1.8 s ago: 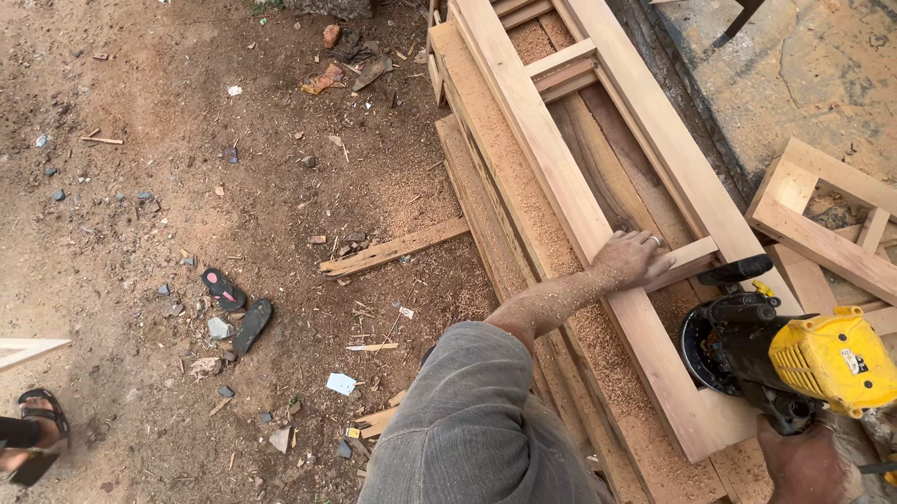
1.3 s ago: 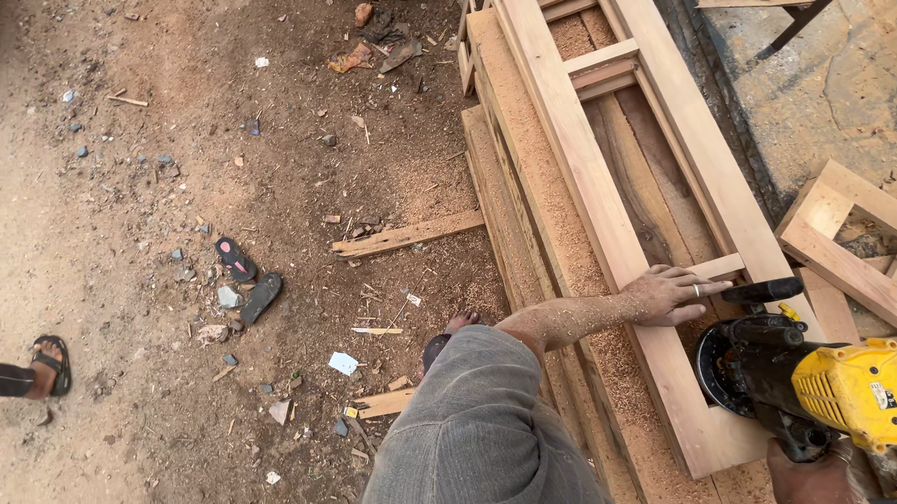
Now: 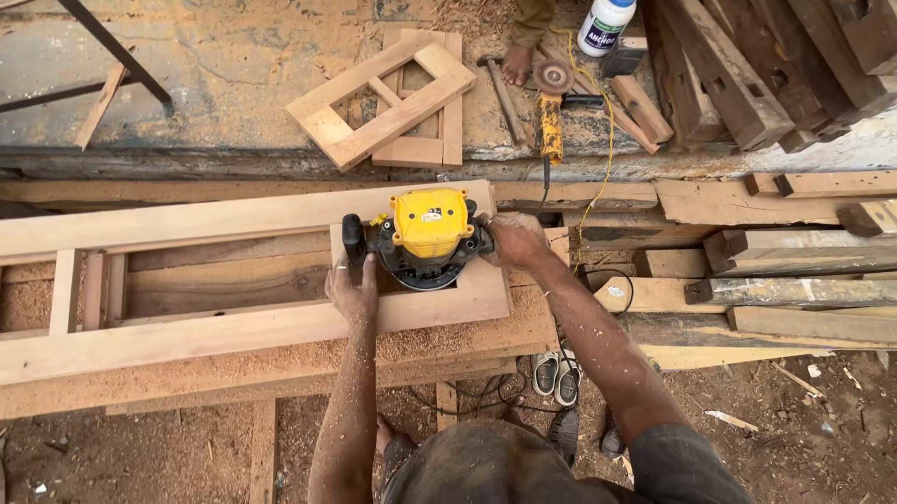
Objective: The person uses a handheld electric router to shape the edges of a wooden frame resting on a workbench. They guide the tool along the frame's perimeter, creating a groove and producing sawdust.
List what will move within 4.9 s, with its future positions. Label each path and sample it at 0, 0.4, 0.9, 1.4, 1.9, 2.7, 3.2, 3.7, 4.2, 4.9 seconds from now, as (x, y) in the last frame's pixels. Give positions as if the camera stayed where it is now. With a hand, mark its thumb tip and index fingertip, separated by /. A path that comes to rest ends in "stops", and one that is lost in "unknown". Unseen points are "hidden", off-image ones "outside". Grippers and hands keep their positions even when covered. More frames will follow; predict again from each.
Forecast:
yellow and black electric router: (425, 238) (426, 235) (427, 239) (443, 228) (450, 220) (456, 213) (456, 208) (465, 219) (470, 226) (479, 242)
long wooden frame with two crossbars: (210, 280) (210, 280) (210, 280) (210, 280) (210, 280) (222, 322) (223, 322) (232, 313) (233, 312) (247, 315)
left hand: (371, 256)/(345, 250) (372, 275)/(348, 263) (370, 277)/(340, 264) (376, 277)/(354, 260) (377, 273)/(353, 259) (379, 351)/(331, 305) (383, 351)/(335, 310) (382, 349)/(336, 307) (388, 345)/(342, 301) (395, 355)/(352, 313)
right hand: (484, 259)/(487, 223) (479, 249)/(481, 216) (479, 249)/(489, 224) (487, 247)/(493, 221) (494, 249)/(507, 221) (491, 244)/(502, 216) (496, 245)/(504, 215) (502, 262)/(510, 224) (512, 267)/(518, 233) (483, 280)/(500, 253)

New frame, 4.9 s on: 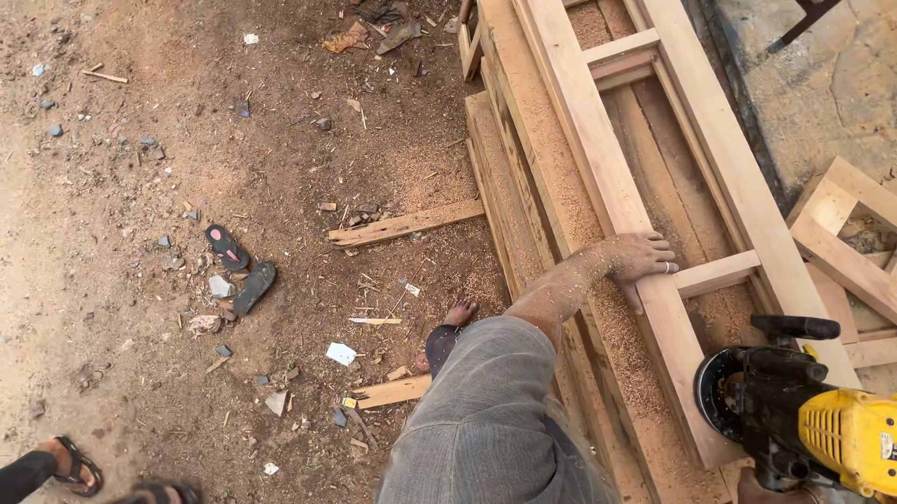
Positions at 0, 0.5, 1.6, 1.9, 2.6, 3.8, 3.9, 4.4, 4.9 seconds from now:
yellow and black electric router: (802, 417) (803, 420) (804, 410) (796, 405) (748, 317) (736, 283) (741, 277) (752, 280) (779, 287)
long wooden frame with two crossbars: (666, 168) (669, 175) (664, 122) (670, 125) (672, 118) (690, 113) (694, 110) (693, 115) (685, 118)
left hand: (633, 318)/(673, 268) (645, 325)/(682, 272) (612, 228)/(644, 177) (614, 229)/(648, 179) (614, 226)/(653, 175) (629, 229)/(662, 180) (631, 227)/(664, 179) (634, 231)/(665, 183) (634, 238)/(665, 188)
right hand: (741, 419)/(786, 444) (755, 465)/(812, 487) (743, 448)/(786, 476) (738, 447)/(774, 469) (709, 367)/(745, 382) (692, 327)/(725, 354) (696, 325)/(732, 353) (703, 322)/(745, 347) (740, 329)/(797, 345)

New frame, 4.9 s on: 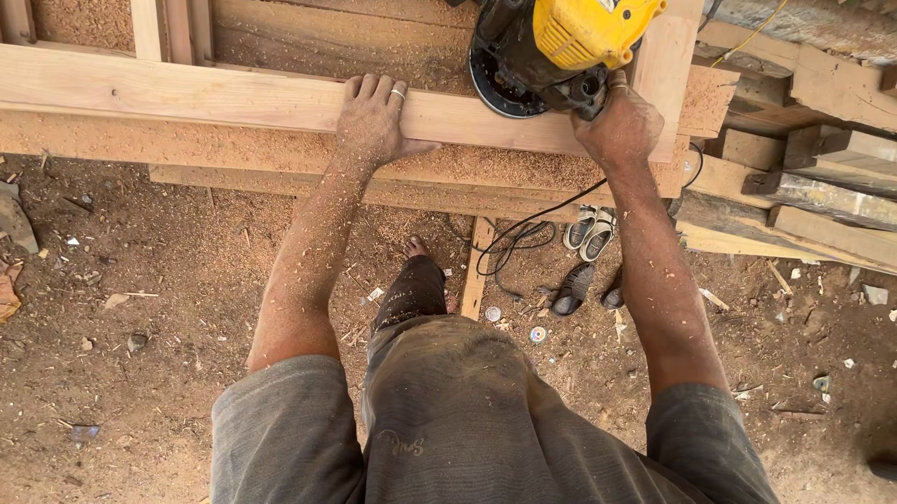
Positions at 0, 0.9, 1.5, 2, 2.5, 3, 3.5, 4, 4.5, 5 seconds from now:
yellow and black electric router: (558, 45) (570, 33) (564, 25) (585, 24) (669, 16) (693, 23) (713, 26) (719, 33) (704, 69) (690, 117)
long wooden frame with two crossbars: (329, 39) (352, 61) (346, 58) (350, 56) (349, 48) (346, 43) (344, 42) (343, 41) (344, 53) (334, 51)
left hand: (436, 153)/(396, 83) (440, 161)/(406, 94) (441, 162)/(407, 96) (444, 167)/(406, 103) (445, 169)/(410, 104) (444, 169)/(410, 100) (445, 165)/(409, 102) (446, 167)/(408, 102) (446, 163)/(408, 101) (439, 156)/(399, 93)
right hand: (575, 112)/(616, 75) (595, 74)/(633, 44) (593, 63)/(636, 30) (608, 69)/(643, 45) (647, 88)/(687, 69) (676, 97)/(708, 91) (684, 105)/(733, 85) (691, 110)/(736, 94) (678, 137)/(718, 122) (656, 184)/(693, 178)

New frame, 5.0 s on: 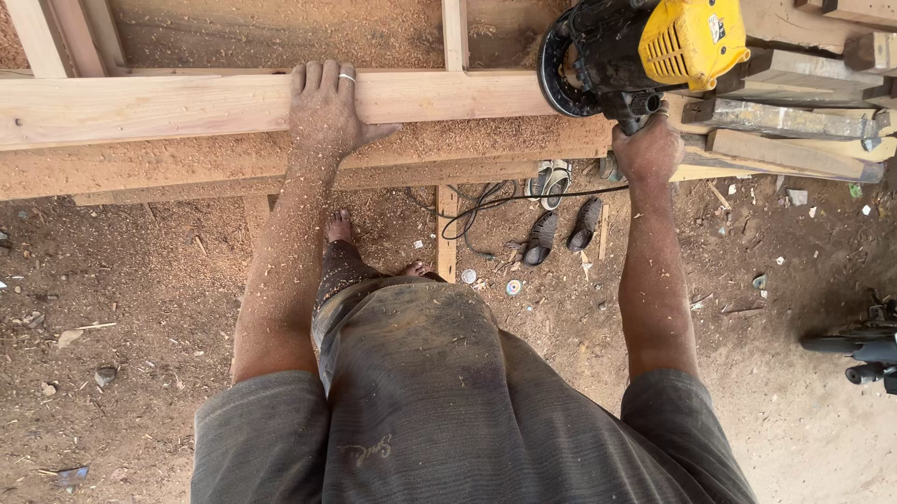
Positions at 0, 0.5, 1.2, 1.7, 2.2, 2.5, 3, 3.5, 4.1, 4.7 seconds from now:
yellow and black electric router: (645, 53) (623, 49) (513, 54) outside outside outside outside (611, 26) (632, 64) (603, 64)
long wooden frame with two crossbars: (259, 28) (251, 29) (239, 17) outside outside outside outside outside outside outside
left hand: (395, 130)/(341, 66) (393, 126)/(340, 65) (393, 131)/(340, 68) (396, 135)/(343, 74) (396, 133)/(347, 70) (395, 131)/(347, 70) (396, 131)/(349, 70) (402, 125)/(352, 65) (402, 122)/(350, 59) (405, 125)/(358, 60)
right hand: (619, 128)/(654, 116) (598, 135)/(634, 121) (521, 135)/(552, 118) (524, 62)/(565, 33) (525, 28)/outside (550, 30)/(589, 6) (612, 45)/(647, 31) (621, 69)/(657, 54) (601, 140)/(632, 130) (578, 143)/(610, 136)

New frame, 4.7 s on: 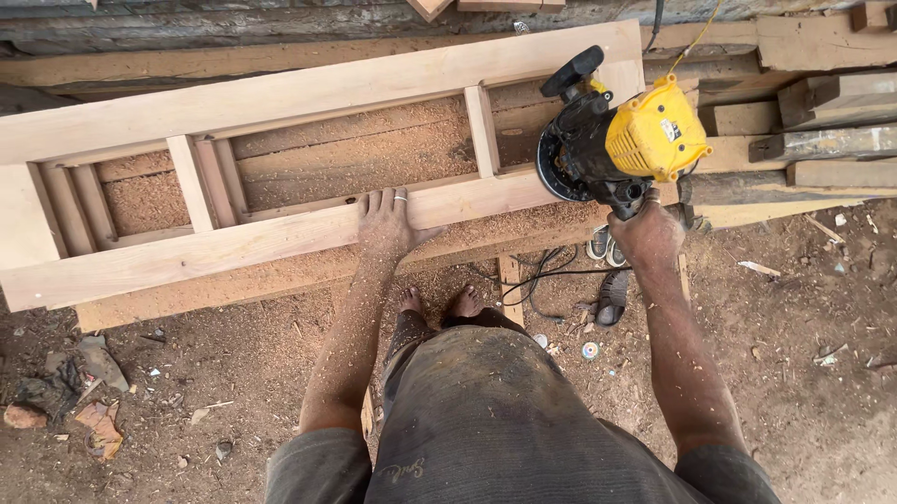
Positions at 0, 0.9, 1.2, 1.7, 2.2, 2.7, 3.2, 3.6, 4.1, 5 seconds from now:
yellow and black electric router: (621, 140) (527, 152) (528, 150) (528, 173) (533, 146) (464, 110) (465, 100) (467, 88) (494, 53) (493, 79)
long wooden frame with two crossbars: (343, 157) (340, 149) (338, 151) (348, 174) (348, 174) (348, 174) (348, 174) (313, 174) (309, 192) (303, 182)
left hand: (444, 233)/(399, 192) (442, 226)/(397, 179) (438, 223)/(394, 172) (500, 107)/(487, 83) (484, 69)/(473, 81) (386, 64)/(384, 81) (380, 164)/(333, 130) (364, 257)/(329, 209) (389, 253)/(347, 200) (377, 250)/(333, 202)
right hand: (613, 215)/(647, 201) (541, 223)/(568, 213) (537, 222)/(568, 201) (545, 233)/(577, 217) (558, 190)/(583, 173) (536, 149)/(536, 101) (520, 142)/(529, 101) (515, 137)/(532, 108) (540, 114)/(551, 71) (529, 123)/(547, 88)

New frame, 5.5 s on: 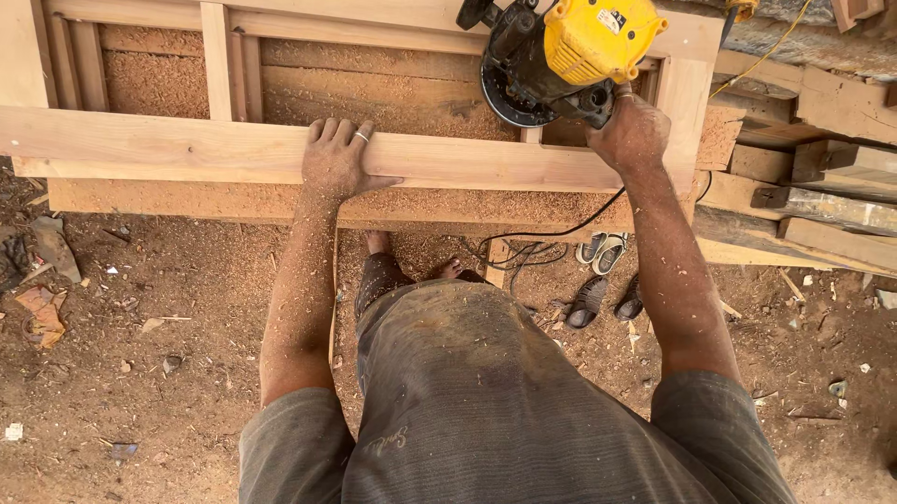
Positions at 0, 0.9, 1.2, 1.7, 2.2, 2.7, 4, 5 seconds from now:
yellow and black electric router: (563, 59) (558, 125) (561, 129) (572, 95) (567, 109) (569, 113) (586, 132) (481, 113)
long wooden frame with two crossbars: (376, 84) (375, 78) (377, 74) (379, 87) (371, 93) (377, 106) (441, 103) (416, 122)
left hand: (399, 188)/(366, 123) (396, 182)/(364, 117) (398, 183)/(366, 118) (398, 185)/(364, 118) (397, 177)/(361, 115) (397, 174)/(363, 104) (279, 179)/(223, 119) (306, 180)/(247, 114)
right hand: (583, 128)/(625, 88) (575, 189)/(607, 172) (571, 192)/(596, 175) (586, 145)/(618, 140) (585, 160)/(611, 147) (578, 176)/(607, 155) (587, 197)/(610, 171) (508, 175)/(526, 152)

